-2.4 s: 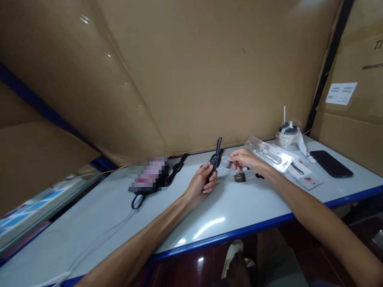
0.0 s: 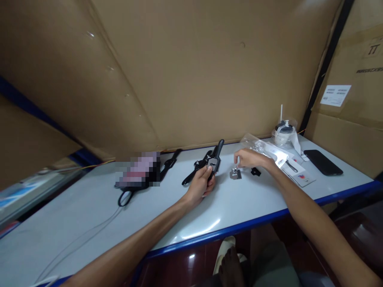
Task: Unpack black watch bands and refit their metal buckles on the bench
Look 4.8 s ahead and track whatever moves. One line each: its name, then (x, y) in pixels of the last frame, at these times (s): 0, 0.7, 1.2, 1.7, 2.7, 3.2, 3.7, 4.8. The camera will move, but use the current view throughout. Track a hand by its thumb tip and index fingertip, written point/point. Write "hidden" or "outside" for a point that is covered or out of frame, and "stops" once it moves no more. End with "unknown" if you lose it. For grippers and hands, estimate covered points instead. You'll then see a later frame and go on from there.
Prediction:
small black clasp piece (first): hidden (242, 163) (221, 161) (215, 167) (216, 167) (214, 165) (212, 165) (211, 165)
right hand: (239, 165)/(238, 164) (240, 165)/(243, 162) (221, 156)/(225, 150) (216, 160)/(217, 162) (215, 162)/(216, 164) (215, 157)/(220, 164) (240, 163)/(239, 164) unknown

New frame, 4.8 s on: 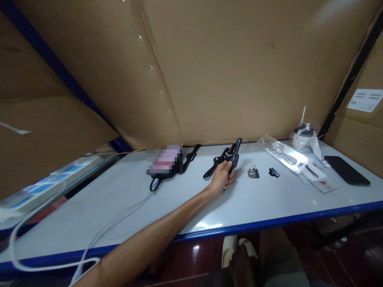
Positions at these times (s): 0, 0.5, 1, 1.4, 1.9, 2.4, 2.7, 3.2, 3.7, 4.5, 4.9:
black watch band (first): (232, 161) (234, 161) (233, 161) (234, 161) (232, 161) (232, 161) (234, 160) (235, 161) (236, 162) (233, 168) (235, 169)
small silver screw (first): (253, 168) (253, 168) (253, 168) (253, 168) (253, 168) (253, 168) (253, 168) (253, 168) (242, 154) (236, 160) (234, 163)
left hand: (235, 159)/(230, 168) (237, 159)/(232, 168) (237, 159)/(232, 168) (236, 159)/(231, 167) (234, 160)/(231, 167) (236, 159)/(230, 167) (236, 160)/(231, 168) (238, 162)/(230, 170) (239, 162)/(232, 169) (238, 166)/(232, 169) (237, 169)/(237, 167)

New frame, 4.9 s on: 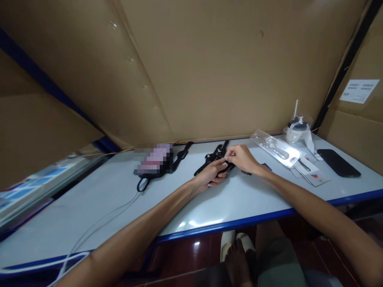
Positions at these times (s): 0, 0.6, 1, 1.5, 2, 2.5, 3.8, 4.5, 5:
black watch band (first): (228, 165) (230, 163) (229, 164) (229, 165) (229, 165) (228, 165) (228, 165) (227, 161) (226, 157)
right hand: (228, 157)/(226, 159) (229, 149)/(223, 152) (230, 152)/(226, 154) (230, 152)/(223, 155) (229, 154)/(222, 157) (231, 156)/(224, 158) (229, 155)/(221, 157) (229, 158)/(223, 155) (228, 156)/(222, 153)

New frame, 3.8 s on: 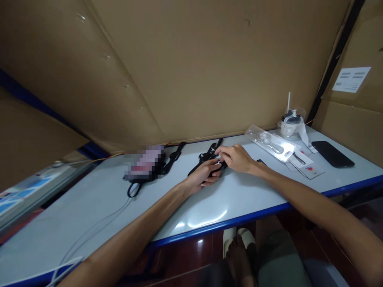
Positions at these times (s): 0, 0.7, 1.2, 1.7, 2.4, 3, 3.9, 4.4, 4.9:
black watch band (first): (221, 163) (221, 160) (219, 156) (213, 155) (207, 155) (202, 159) stops
black watch band (second): (174, 156) (174, 156) (174, 156) (174, 156) (174, 156) (175, 154) (187, 159) (186, 142) (221, 160)
small black clasp piece (second): hidden (262, 164) (262, 164) (262, 164) (262, 164) (261, 166) (259, 166) (258, 167) (249, 154)
right hand: (222, 153)/(214, 156) (223, 156)/(216, 154) (221, 154)/(215, 152) (238, 134)/(231, 134) (256, 156)/(258, 158) (257, 170)/(260, 168) (256, 171)/(260, 168) (256, 170)/(260, 169) (249, 151)/(248, 152)

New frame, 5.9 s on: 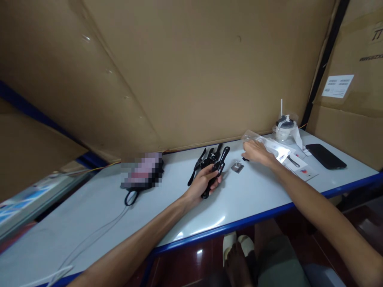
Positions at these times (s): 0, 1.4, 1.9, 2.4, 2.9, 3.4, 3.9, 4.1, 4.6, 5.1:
black watch band (second): (218, 167) (211, 161) (212, 162) (215, 163) stops
square metal buckle plate (second): (238, 167) (221, 161) (219, 166) (215, 164) (212, 164) (213, 163) (214, 163) (213, 163) hidden hidden
small black clasp piece (second): (245, 158) (245, 158) (245, 158) (245, 158) (245, 158) (245, 158) (245, 158) (244, 157) (216, 164) (217, 165)
left hand: (222, 171)/(217, 174) (212, 159)/(215, 171) (214, 159)/(211, 174) (220, 165)/(215, 174) (217, 163)/(217, 173) (217, 162)/(218, 173) (217, 162)/(218, 173) (217, 163)/(218, 173) (217, 163)/(218, 173) (220, 164)/(217, 173)
right hand: (245, 153)/(245, 152) (221, 157)/(227, 161) (218, 163)/(223, 167) (220, 164)/(222, 169) (229, 147)/(227, 153) (246, 149)/(246, 150) (243, 154)/(246, 153) (244, 160)/(247, 159) (215, 161)/(222, 163) (214, 162)/(220, 169)

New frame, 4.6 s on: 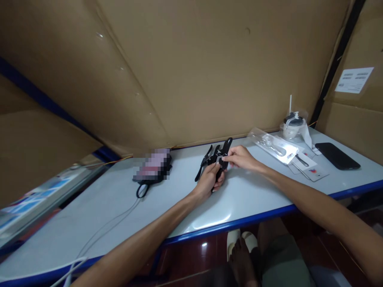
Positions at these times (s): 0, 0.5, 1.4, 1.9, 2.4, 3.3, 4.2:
small silver screw (second): hidden hidden hidden (241, 158) (244, 154) (222, 162) (225, 161)
left hand: (224, 160)/(224, 170) (228, 162)/(224, 170) stops
right hand: (222, 158)/(229, 160) (221, 159)/(226, 166) (228, 146)/(232, 154) (241, 162)/(239, 160) (246, 159)/(244, 162) (224, 160)/(224, 162) (226, 159)/(227, 162)

